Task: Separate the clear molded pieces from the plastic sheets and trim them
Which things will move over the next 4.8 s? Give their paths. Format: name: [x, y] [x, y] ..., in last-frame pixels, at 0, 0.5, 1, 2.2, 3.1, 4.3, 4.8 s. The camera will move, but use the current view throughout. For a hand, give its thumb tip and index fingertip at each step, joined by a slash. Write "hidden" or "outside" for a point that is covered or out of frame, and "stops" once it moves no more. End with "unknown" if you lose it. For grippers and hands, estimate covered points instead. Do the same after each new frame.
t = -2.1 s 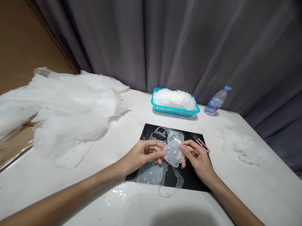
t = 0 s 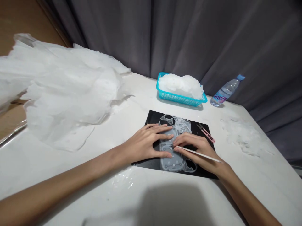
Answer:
clear molded plastic piece: [168, 140] [168, 140] [168, 140] [198, 114] [165, 137] [171, 142] [171, 144]
clear molded plastic piece: [172, 161] [172, 161] [172, 161] [170, 153] [169, 153] hidden hidden
white craft knife: [198, 154] [195, 153] [201, 152] [227, 125] [207, 141] [202, 154] [202, 147]
left hand: [172, 157]/[175, 137] [172, 159]/[174, 136] [170, 159]/[174, 136] [168, 141]/[157, 146] [171, 133]/[172, 136] [168, 118]/[179, 136] [160, 114]/[178, 134]
right hand: [177, 149]/[176, 151] [175, 149]/[174, 151] [181, 148]/[178, 150] [209, 109]/[204, 113] [195, 126]/[185, 126] [186, 136]/[181, 132] [184, 136]/[182, 137]

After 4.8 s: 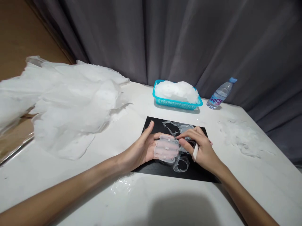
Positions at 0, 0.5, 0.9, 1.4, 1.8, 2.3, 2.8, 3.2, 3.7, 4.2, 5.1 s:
clear molded plastic piece: [166, 149] [169, 150] [170, 150] [170, 150] [184, 98] hidden hidden hidden hidden hidden hidden
clear molded plastic piece: hidden hidden hidden hidden [170, 151] [172, 146] [172, 142] [172, 142] [172, 142] [172, 142] [194, 124]
white craft knife: [195, 151] [193, 152] [196, 153] [198, 153] [200, 105] [212, 109] [197, 160] [196, 164] [200, 171] [186, 172] [223, 131]
left hand: [155, 121]/[174, 139] [154, 122]/[175, 140] [155, 123]/[176, 140] [154, 122]/[176, 139] [164, 157]/[168, 155] [169, 153]/[173, 142] [168, 168]/[173, 156] [167, 171]/[175, 158] [167, 174]/[175, 160] [164, 168]/[175, 160] [164, 145]/[156, 152]
right hand: [180, 140]/[178, 142] [177, 143]/[176, 144] [179, 142]/[177, 142] [180, 140]/[177, 142] [195, 92]/[192, 96] [213, 92]/[192, 103] [178, 157]/[178, 157] [177, 157]/[175, 159] [181, 158]/[176, 160] [176, 160]/[171, 160] [208, 120]/[205, 123]

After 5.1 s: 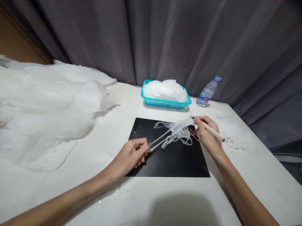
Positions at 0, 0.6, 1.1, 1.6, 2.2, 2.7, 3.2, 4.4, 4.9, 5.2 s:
clear molded plastic piece: [183, 124] [159, 150] [161, 158] [170, 171] [157, 152] [156, 149] [157, 145] [157, 155] [151, 153] [156, 160]
clear plastic sheet with cutouts: [174, 134] [175, 133] [175, 133] [172, 135] [175, 130] [188, 128] [228, 130] hidden hidden hidden
white craft knife: [209, 129] [189, 180] [181, 163] [183, 140] [184, 143] [211, 129] [247, 125] [168, 143] stops
pink thread snips: [194, 134] [194, 134] [194, 134] [194, 134] [194, 134] [194, 134] [194, 134] [193, 131] [177, 144] [168, 149]
left hand: [152, 147]/[145, 156] [160, 144]/[160, 151] [162, 153]/[164, 149] [163, 171]/[158, 178] [156, 141]/[155, 147] [154, 136]/[157, 141] [158, 144]/[160, 137] [161, 151]/[154, 148] [161, 152]/[158, 150] [160, 154]/[156, 154]
right hand: [196, 120]/[193, 122] [163, 173]/[155, 162] [168, 145]/[168, 154] [182, 130]/[182, 134] [180, 133]/[178, 129] [201, 115]/[194, 120] [240, 122]/[239, 116] [192, 131]/[192, 132] [173, 147]/[170, 146] [172, 152]/[162, 142]

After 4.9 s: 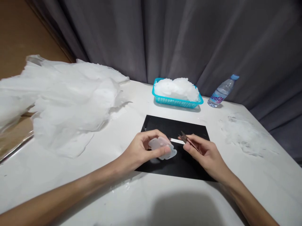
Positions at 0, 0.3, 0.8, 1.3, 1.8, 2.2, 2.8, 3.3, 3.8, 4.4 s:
clear molded plastic piece: [163, 149] [167, 156] [164, 153] [163, 153] [163, 153] [164, 152] [168, 151] [166, 152] [168, 155] [166, 156]
pink thread snips: [190, 142] [180, 145] [179, 149] [178, 149] [178, 149] [178, 148] [190, 141] [188, 138] [197, 131] [202, 133]
right hand: [184, 145]/[180, 144] [183, 149]/[173, 139] [183, 154]/[173, 143] [182, 154]/[174, 142] [183, 155]/[173, 142] [183, 153]/[173, 143] [193, 145]/[184, 133] [192, 143]/[184, 132] [197, 132]/[195, 127] [193, 136]/[189, 129]

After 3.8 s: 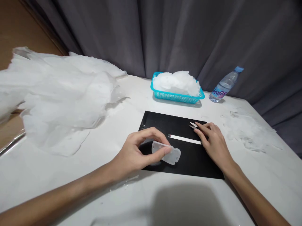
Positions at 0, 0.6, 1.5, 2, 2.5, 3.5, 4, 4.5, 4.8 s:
pink thread snips: [197, 127] [203, 130] stops
left hand: [168, 148]/[166, 148] [169, 146]/[166, 145] [167, 149]/[169, 149] [166, 151]/[170, 151] [168, 153]/[168, 152] [169, 154]/[172, 153] [169, 155]/[170, 155] [167, 155]/[170, 153] [167, 152]/[168, 154]
right hand: [197, 128]/[195, 123] [193, 132]/[189, 125] [180, 150]/[177, 151] [181, 150]/[177, 151] [182, 151]/[177, 154] [178, 155]/[178, 148] [176, 157]/[176, 159] [178, 157]/[178, 159] [178, 155]/[177, 156]

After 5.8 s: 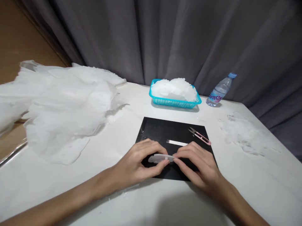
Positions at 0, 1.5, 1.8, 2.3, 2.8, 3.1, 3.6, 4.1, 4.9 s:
clear molded plastic piece: [161, 158] [165, 158] [164, 154] [166, 156] [168, 158] [167, 157] [165, 159] [166, 159] [163, 168]
left hand: [165, 161]/[167, 160] [166, 159]/[170, 158] [163, 154]/[162, 153] [167, 159]/[169, 154] [166, 160]/[171, 158] [165, 154]/[167, 155] [162, 157]/[169, 157] [160, 161]/[174, 159] [175, 161]/[171, 163]
right hand: [179, 160]/[175, 160] [177, 162]/[174, 159] [179, 159]/[177, 162] [181, 159]/[177, 157] [181, 160]/[180, 159] [174, 167]/[175, 151] [179, 163]/[177, 159] [182, 161]/[179, 161] [189, 142]/[187, 145]

